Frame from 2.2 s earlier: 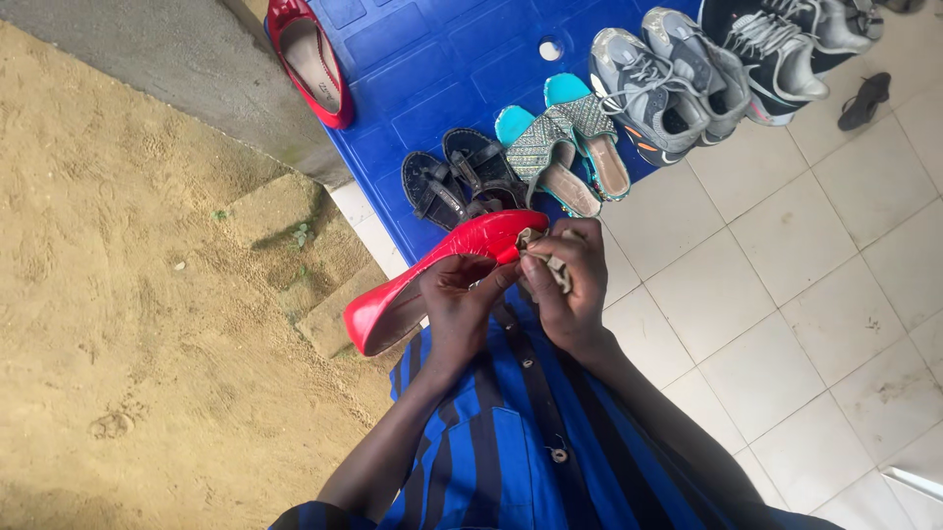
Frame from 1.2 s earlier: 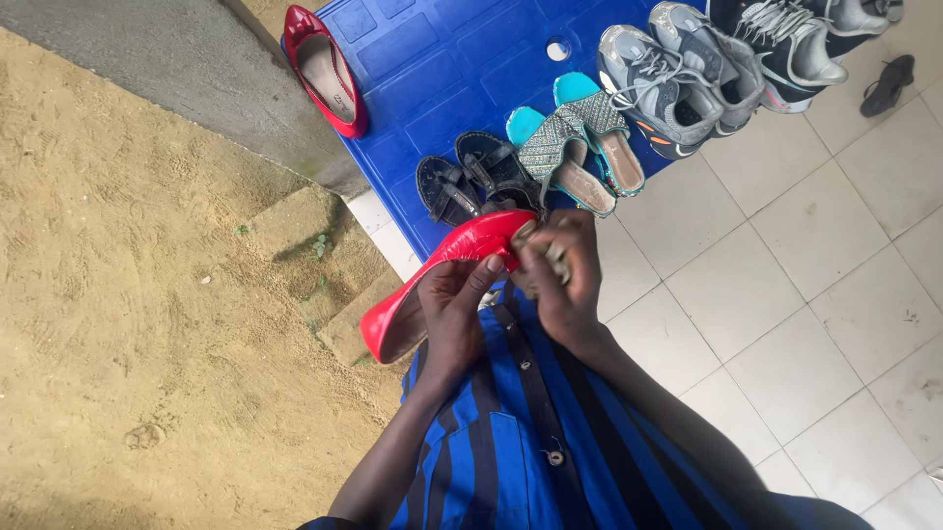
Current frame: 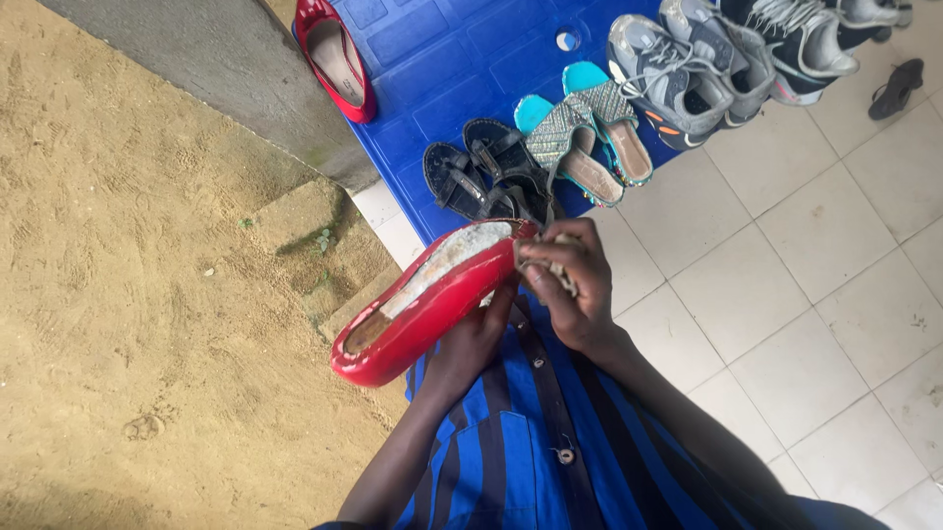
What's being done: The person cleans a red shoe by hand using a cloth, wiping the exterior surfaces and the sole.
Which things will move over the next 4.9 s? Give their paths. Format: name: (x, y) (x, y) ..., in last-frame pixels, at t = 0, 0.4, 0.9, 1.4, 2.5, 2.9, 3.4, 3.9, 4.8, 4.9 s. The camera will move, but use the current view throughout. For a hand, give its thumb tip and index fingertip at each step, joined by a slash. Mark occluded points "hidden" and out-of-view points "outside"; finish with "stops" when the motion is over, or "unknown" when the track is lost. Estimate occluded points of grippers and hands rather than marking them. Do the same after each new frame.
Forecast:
red flat shoe with bow: (433, 297) (438, 301) (443, 296) (461, 303) (451, 299) (453, 295) (459, 297) (446, 281) (453, 288) (451, 295)
beige cleaning cloth: (550, 265) (556, 266) (547, 277) (551, 270) (545, 243) (527, 256) (548, 239) (551, 228) (530, 246) (533, 244)
left hand: (514, 288)/(515, 267) (521, 286)/(517, 263) (519, 291)/(520, 263) (534, 305)/(524, 255) (536, 311)/(508, 283) (529, 301)/(509, 287) (539, 321)/(516, 259) (521, 330)/(508, 243) (563, 341)/(521, 286) (567, 337)/(524, 258)
right hand: (541, 261)/(535, 243) (537, 262)/(532, 249) (531, 274)/(534, 259) (542, 250)/(537, 232) (534, 230)/(534, 217) (512, 261)/(506, 247) (587, 222)/(584, 193) (544, 223)/(542, 198) (516, 252)/(519, 231) (505, 252)/(511, 231)

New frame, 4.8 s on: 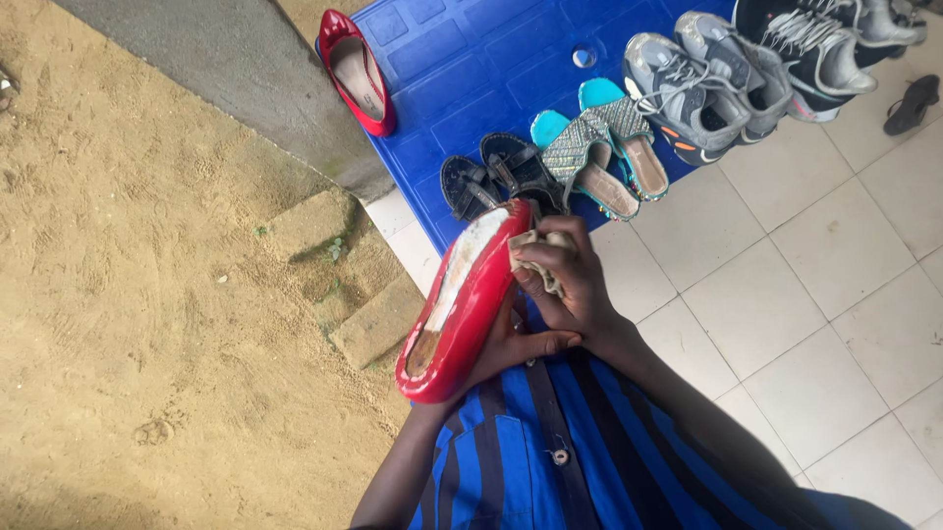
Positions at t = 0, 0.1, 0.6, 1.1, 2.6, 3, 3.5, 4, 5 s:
red flat shoe with bow: (463, 300) (461, 307) (457, 301) (430, 306) (467, 257) (474, 261) (474, 252) (473, 257) (459, 246)
beige cleaning cloth: (539, 261) (543, 258) (521, 266) (527, 266) (528, 256) (534, 260) (532, 265) (529, 255) (525, 250)
left hand: (571, 355)/(530, 300) (576, 352)/(534, 272) (570, 357)/(515, 281) (546, 331)/(507, 278) (501, 310)/(495, 286) (508, 309)/(507, 287) (512, 303)/(503, 273) (418, 301)/(441, 252) (428, 335)/(442, 256)
right hand: (526, 266)/(529, 246) (515, 266)/(521, 245) (503, 288)/(502, 266) (501, 296)/(503, 250) (531, 255)/(530, 227) (525, 272)/(516, 253) (534, 270)/(522, 254) (517, 264)/(510, 247) (509, 264)/(496, 244)

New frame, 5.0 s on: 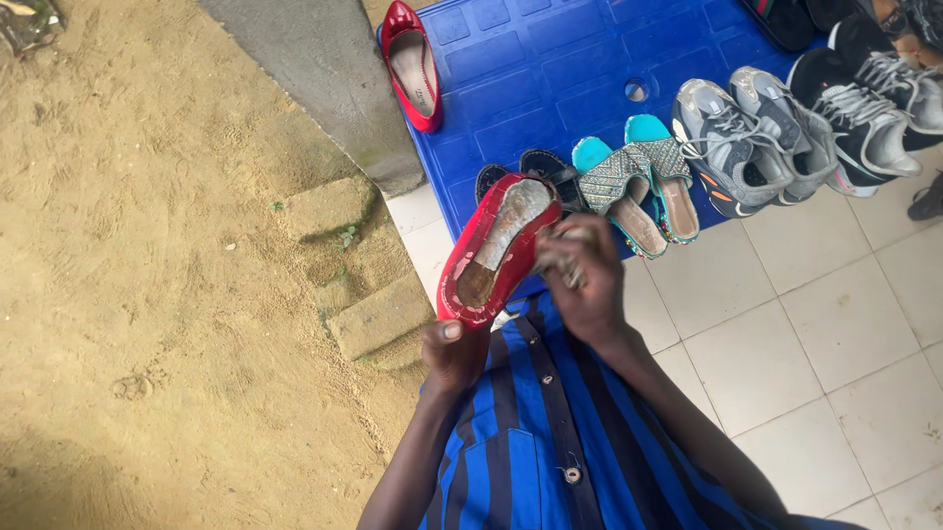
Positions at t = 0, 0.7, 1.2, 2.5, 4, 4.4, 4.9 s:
red flat shoe with bow: (497, 247) (492, 244) (497, 240) (507, 233) (489, 256) (470, 254) (415, 259)
beige cleaning cloth: (563, 262) (558, 244) (548, 268) (547, 272) (548, 277) (530, 297) (516, 293)
left hand: (455, 331)/(475, 254) (455, 314)/(475, 247) (463, 297)/(489, 250) (463, 271)/(485, 259) (464, 263)/(490, 255) (481, 262)/(470, 249) (486, 280)/(472, 260)
right hand: (543, 273)/(536, 251) (543, 257)/(536, 234) (546, 271)/(536, 253) (530, 279)/(525, 259) (535, 275)/(529, 244) (517, 302)/(515, 283) (510, 302)/(505, 276)

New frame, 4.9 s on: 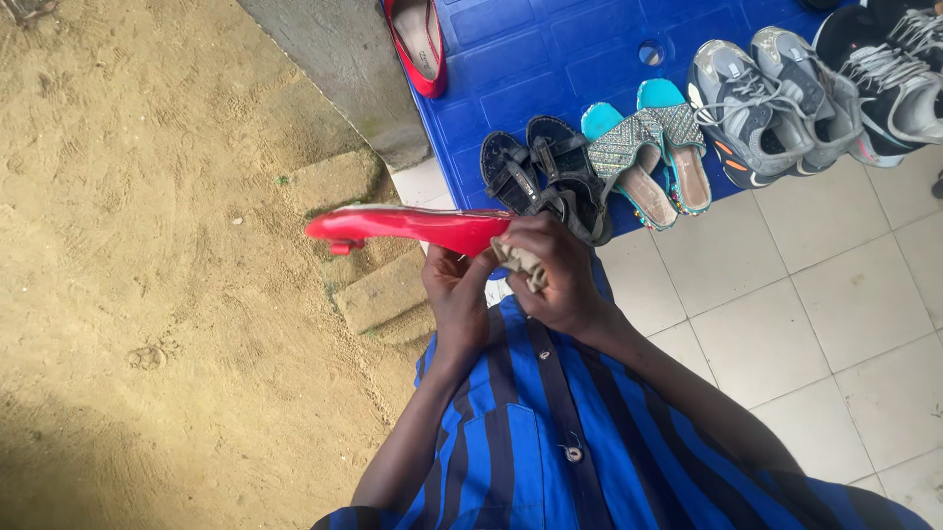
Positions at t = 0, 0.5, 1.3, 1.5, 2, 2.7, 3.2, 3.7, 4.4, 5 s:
red flat shoe with bow: (417, 227) (472, 201) (522, 186) (508, 193) (519, 191) (541, 209) (545, 214) (506, 201) (463, 189) (501, 208)
beige cleaning cloth: (520, 262) (553, 237) (562, 292) (571, 243) (515, 230) (539, 256) (541, 270) (505, 292) (497, 293) (532, 259)
left hand: (489, 250)/(475, 229) (522, 272)/(514, 265) (511, 270)/(478, 204) (488, 248)/(474, 204) (500, 276)/(494, 215) (520, 288)/(515, 229) (516, 306)/(511, 225) (487, 291)/(476, 210) (460, 250)/(440, 220) (485, 266)/(468, 231)
right hand: (514, 272)/(509, 243) (536, 242)/(548, 204) (547, 257)/(535, 237) (536, 263)/(555, 220) (514, 255)/(492, 232) (527, 247)/(529, 232) (533, 246)/(534, 233) (495, 279)/(496, 261) (498, 301)/(488, 277) (529, 243)/(544, 234)

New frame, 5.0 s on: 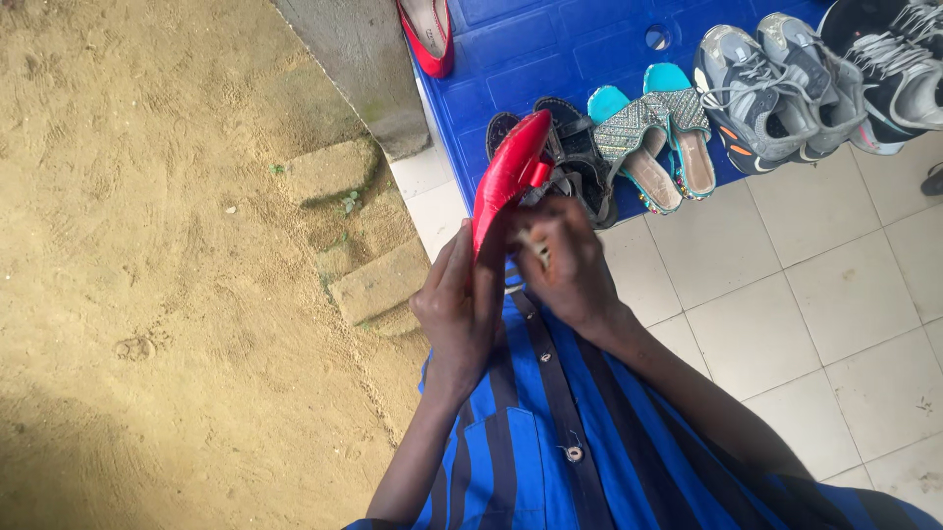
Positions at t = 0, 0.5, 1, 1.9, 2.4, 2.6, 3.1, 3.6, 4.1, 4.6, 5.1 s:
red flat shoe with bow: (502, 194) (505, 196) (481, 194) (524, 177) (568, 195) (569, 202) (486, 162) (513, 171) (542, 200) (506, 177) (486, 181)
beige cleaning cloth: (533, 247) (524, 260) (530, 231) (546, 218) (565, 270) (550, 274) (527, 230) (509, 260) (525, 293) (515, 294) (498, 285)
left hand: (485, 254)/(468, 217) (481, 257)/(468, 216) (464, 259)/(452, 217) (493, 245)/(482, 209) (522, 256)/(513, 192) (539, 264)/(532, 188) (495, 251)/(485, 182) (504, 255)/(495, 181) (501, 280)/(504, 189) (484, 280)/(486, 195) (457, 235)/(464, 202)
right hand: (530, 231)/(546, 221) (518, 261)/(526, 247) (519, 233)/(533, 220) (532, 218)/(553, 206) (544, 235)/(552, 205) (533, 237)/(536, 207) (503, 258)/(529, 204) (519, 261)/(511, 251) (501, 282)/(491, 259) (492, 284)/(491, 266) (484, 276)/(486, 260)

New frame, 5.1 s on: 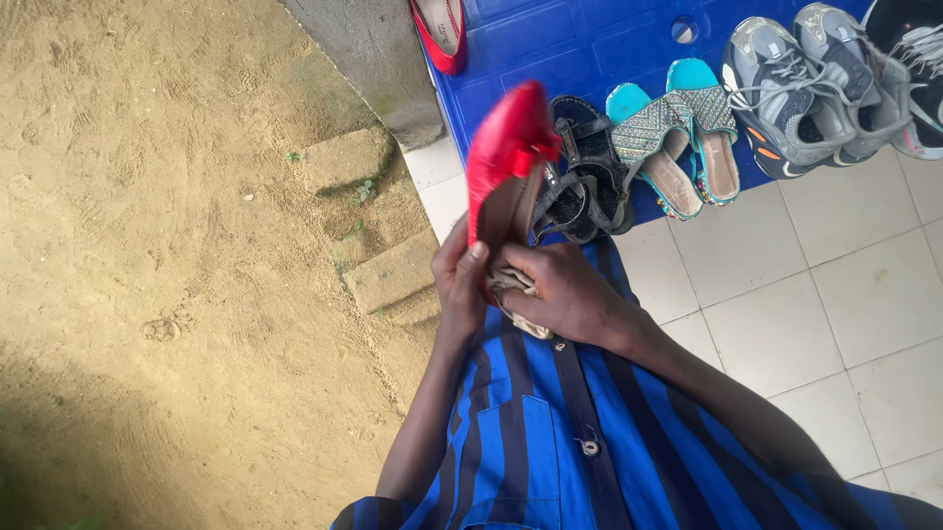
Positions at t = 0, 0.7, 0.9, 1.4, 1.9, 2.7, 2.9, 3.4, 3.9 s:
red flat shoe with bow: (505, 188) (513, 196) (509, 200) (505, 196) (517, 194) (512, 193) (511, 196) (503, 206) (517, 205)
beige cleaning cloth: (514, 294) (524, 199) (519, 195) (501, 241) (521, 218) (528, 224) (516, 235) (518, 289) (534, 269)
right hand: (500, 286)/(503, 269) (534, 214)/(535, 186) (530, 224)/(518, 202) (514, 259)/(503, 240) (526, 240)/(509, 216) (517, 244)/(503, 206) (524, 245)/(513, 204) (514, 298)/(497, 268) (527, 275)/(517, 249)

